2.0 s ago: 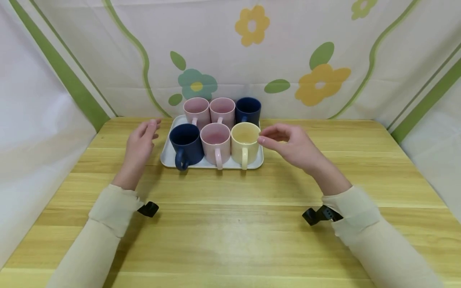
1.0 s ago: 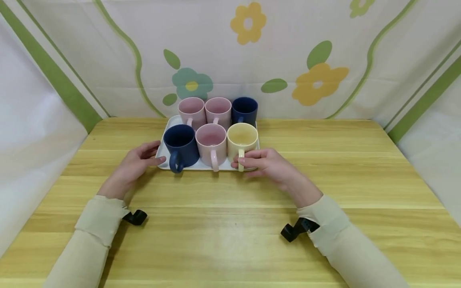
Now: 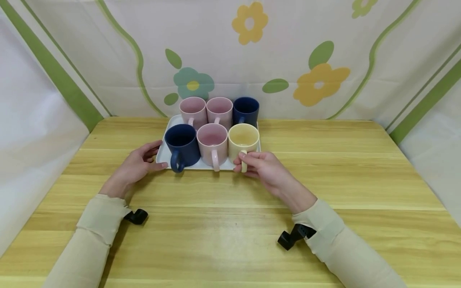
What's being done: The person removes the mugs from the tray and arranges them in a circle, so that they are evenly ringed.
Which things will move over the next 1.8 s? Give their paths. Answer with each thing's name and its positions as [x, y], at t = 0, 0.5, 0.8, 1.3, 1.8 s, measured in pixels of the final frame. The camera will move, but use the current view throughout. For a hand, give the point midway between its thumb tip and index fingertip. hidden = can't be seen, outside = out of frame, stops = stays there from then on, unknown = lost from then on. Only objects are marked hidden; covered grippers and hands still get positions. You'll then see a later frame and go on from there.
yellow mug: [243, 143] [244, 144] [243, 144] [253, 135] [278, 122]
right hand: [237, 159] [239, 159] [241, 158] [253, 148] [277, 133]

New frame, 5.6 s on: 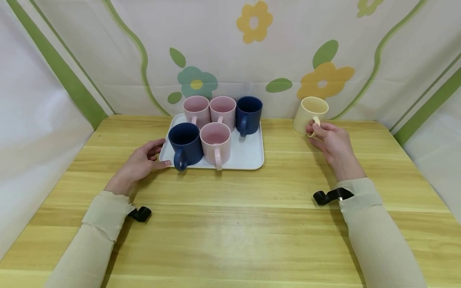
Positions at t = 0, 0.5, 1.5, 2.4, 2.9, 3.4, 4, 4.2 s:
pink mug: [216, 144] [216, 144] [216, 144] [216, 144] [216, 145] [224, 145] [226, 141] [232, 134]
right hand: [313, 122] [329, 110] [262, 127] [222, 160] [221, 164] [229, 160] [236, 152] [243, 145]

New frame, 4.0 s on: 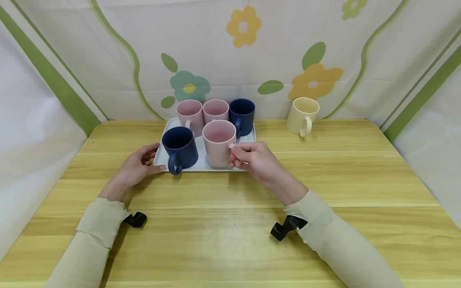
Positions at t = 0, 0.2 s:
pink mug: [220, 143] [226, 136]
right hand: [230, 154] [236, 147]

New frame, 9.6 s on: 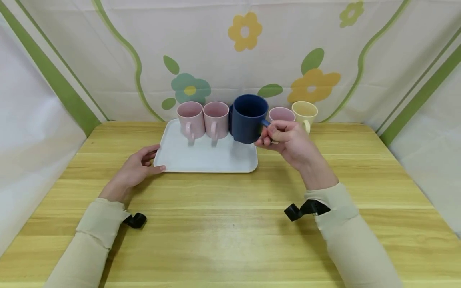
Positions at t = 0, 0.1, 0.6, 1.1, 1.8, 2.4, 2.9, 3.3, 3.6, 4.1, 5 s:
dark blue mug: [249, 118] [255, 116] [289, 105] [316, 107] [335, 120] [329, 131] [329, 132] [330, 130] [330, 129] stops
right hand: [269, 133] [275, 131] [309, 120] [342, 124] [359, 134] [347, 142] [348, 139] [348, 136] [349, 133] [349, 131] [357, 110]

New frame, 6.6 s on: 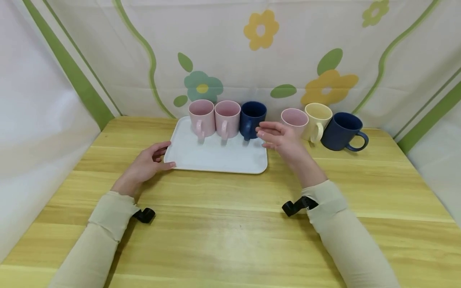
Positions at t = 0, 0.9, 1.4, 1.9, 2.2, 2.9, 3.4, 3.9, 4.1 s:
dark blue mug: [253, 119] [253, 120] [253, 127] [253, 130] [253, 131] [253, 130] [262, 125] [287, 124] [303, 125]
right hand: [260, 127] [251, 134] [251, 137] [253, 139] [254, 139] [256, 137] [269, 134] [297, 137] [317, 142]

